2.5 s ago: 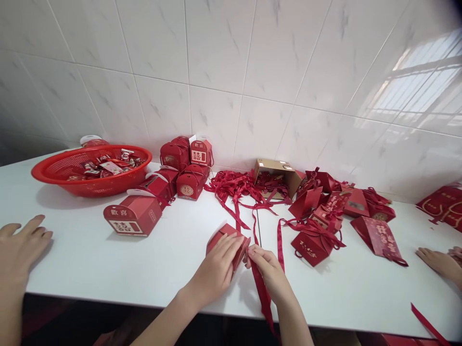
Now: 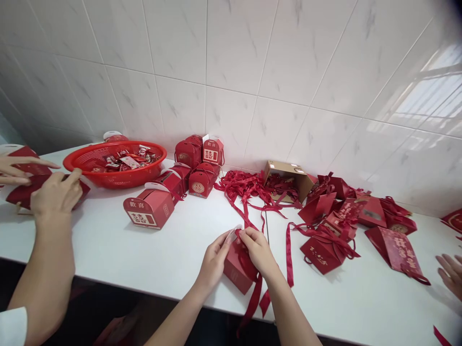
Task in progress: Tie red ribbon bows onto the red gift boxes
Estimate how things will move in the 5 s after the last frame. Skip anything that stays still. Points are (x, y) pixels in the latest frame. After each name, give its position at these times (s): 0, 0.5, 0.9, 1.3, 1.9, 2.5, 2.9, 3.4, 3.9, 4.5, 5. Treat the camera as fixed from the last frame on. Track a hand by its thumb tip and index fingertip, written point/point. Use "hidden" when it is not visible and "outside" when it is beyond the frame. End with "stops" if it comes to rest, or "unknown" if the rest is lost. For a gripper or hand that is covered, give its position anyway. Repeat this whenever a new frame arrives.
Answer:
red satin ribbon: (250, 269) (254, 269) (251, 260) (239, 240) (251, 246) (251, 247) (251, 246) (249, 243) (252, 241) (265, 214) (252, 222)
left hand: (234, 237)/(240, 228) (233, 240)/(232, 225) (229, 243)/(232, 228) (187, 230)/(181, 223) (237, 233)/(232, 249) (233, 240)/(221, 253) (222, 239)/(214, 245) (217, 226)/(224, 230) (216, 199)/(220, 197) (266, 212)/(264, 226) (250, 206)/(251, 228)
right hand: (239, 229)/(240, 245) (238, 231)/(239, 246) (240, 232)/(239, 239) (285, 263)/(281, 264) (274, 254)/(281, 264) (272, 251)/(278, 259) (274, 252)/(280, 260) (287, 249)/(272, 255) (310, 225)/(303, 220) (269, 217)/(263, 213) (275, 225)/(256, 219)

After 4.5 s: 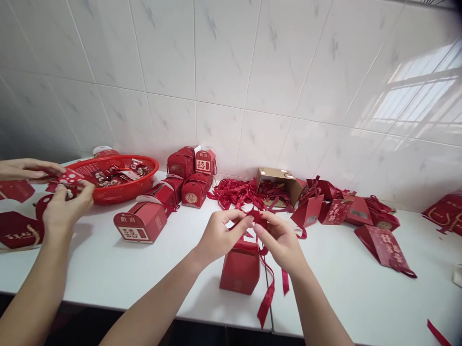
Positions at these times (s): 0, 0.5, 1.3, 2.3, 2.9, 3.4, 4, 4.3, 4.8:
red satin ribbon: (253, 219) (242, 228) (245, 248) (243, 252) (243, 259) (245, 257) (242, 261) (240, 263) (290, 239)
left hand: (253, 217)/(253, 231) (239, 213)/(241, 234) (193, 259)/(195, 251) (237, 256)/(237, 245) (231, 267)/(228, 276) (235, 264)/(248, 267) (224, 258)/(229, 261) (223, 258)/(224, 266) (210, 255)/(215, 243)
right hand: (256, 222)/(251, 219) (264, 230)/(246, 225) (300, 259)/(296, 261) (255, 247)/(257, 240) (263, 253)/(262, 265) (245, 266)/(243, 271) (260, 268)/(261, 269) (263, 269)/(262, 264) (249, 292)/(252, 248)

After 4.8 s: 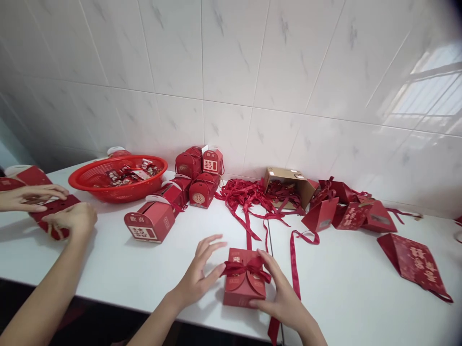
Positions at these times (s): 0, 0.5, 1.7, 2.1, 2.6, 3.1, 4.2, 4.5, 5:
red gift box with gold characters: (244, 279) (292, 257) stops
red gift box with gold characters: (149, 221) (151, 223) (227, 267) (223, 263) (224, 263) (224, 262) (227, 269) (231, 272) (234, 275)
red satin ribbon: (274, 325) (274, 325) hidden (268, 308) (267, 308) (264, 307) (270, 281) (236, 283) (235, 288)
left hand: (217, 259)/(222, 247) (162, 227)/(124, 218) (214, 262)/(233, 245) (244, 268)/(242, 238) (234, 263)/(242, 241) (238, 265)/(241, 245) (221, 252)/(217, 239) (222, 255)/(228, 244) (222, 259)/(226, 244)
right hand: (258, 301)/(262, 253) (297, 272)/(320, 256) unknown

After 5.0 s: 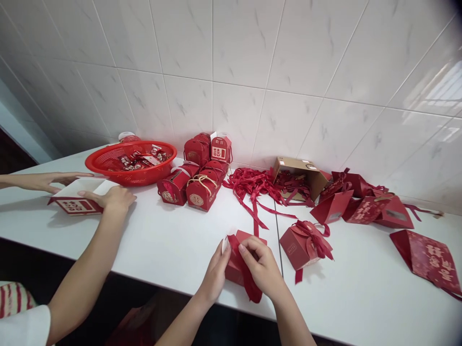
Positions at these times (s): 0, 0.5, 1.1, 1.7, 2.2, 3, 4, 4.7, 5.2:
red gift box with gold characters: (242, 259) (243, 260) (252, 264) stops
red satin ribbon: (247, 271) (251, 275) (249, 245) (259, 246) (255, 244) (256, 245) (258, 248) (258, 248) (260, 225)
left hand: (231, 243)/(234, 229) (231, 244)/(238, 241) (202, 236)/(197, 237) (230, 240)/(224, 246) unknown
right hand: (240, 244)/(241, 258) (241, 242)/(245, 257) (286, 256)/(283, 256) (288, 258)/(295, 264) (278, 263)/(271, 278) (323, 237)/(316, 230) (316, 214)/(311, 207) (288, 208)/(285, 208) (274, 224)/(263, 226)

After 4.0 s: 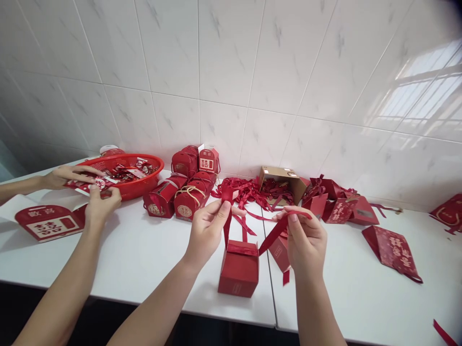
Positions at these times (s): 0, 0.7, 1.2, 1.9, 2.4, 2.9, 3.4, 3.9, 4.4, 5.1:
red gift box with gold characters: (239, 269) (239, 269) (239, 269) (239, 269) (239, 269) (244, 270) (251, 279) (244, 273) (246, 263) (244, 283)
red satin ribbon: (243, 249) (243, 249) (244, 229) (245, 237) (243, 256) (244, 259) (249, 271) (248, 260) (246, 257) (247, 266)
left hand: (230, 202)/(244, 206) (245, 215)/(240, 189) (243, 234)/(239, 200) (218, 231)/(217, 215) (204, 251)/(203, 251) (236, 261)/(232, 251) (227, 290)/(222, 298) (237, 255)/(233, 278) (236, 257)/(245, 260) (241, 269)/(251, 275)
right hand: (290, 215)/(286, 209) (267, 211)/(265, 212) (257, 227)/(247, 229) (280, 242)/(275, 237) (304, 267)/(305, 260) (259, 258)/(260, 254) (270, 264)/(277, 281) (274, 269)/(277, 285) (257, 257)/(256, 271) (253, 274)/(250, 275)

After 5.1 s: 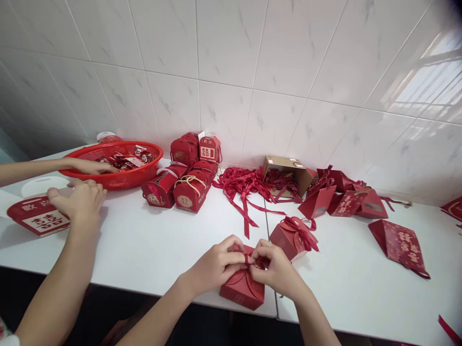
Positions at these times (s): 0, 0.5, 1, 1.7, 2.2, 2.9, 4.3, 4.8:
red gift box with gold characters: (244, 280) (237, 270) (233, 270) (236, 273) (239, 275) (254, 274) (274, 276) (245, 240)
red satin ribbon: (248, 260) (246, 259) (237, 261) (238, 262) (239, 258) (253, 252) (271, 254) (243, 221)
red satin ribbon: hidden hidden hidden hidden hidden hidden (246, 204) (217, 196)
left hand: (242, 263)/(252, 269) (235, 252)/(234, 264) (218, 243)/(218, 259) (217, 253)/(215, 258) (224, 257)/(220, 261) (244, 225)/(252, 220) (250, 203)/(249, 198) (203, 174)/(211, 188)
right hand: (254, 268)/(251, 269) (264, 265)/(264, 267) (268, 271)/(268, 272) (273, 278)/(274, 279) (246, 265)/(244, 256) (246, 298)/(254, 259) (268, 300)/(273, 266) (240, 259)/(243, 225)

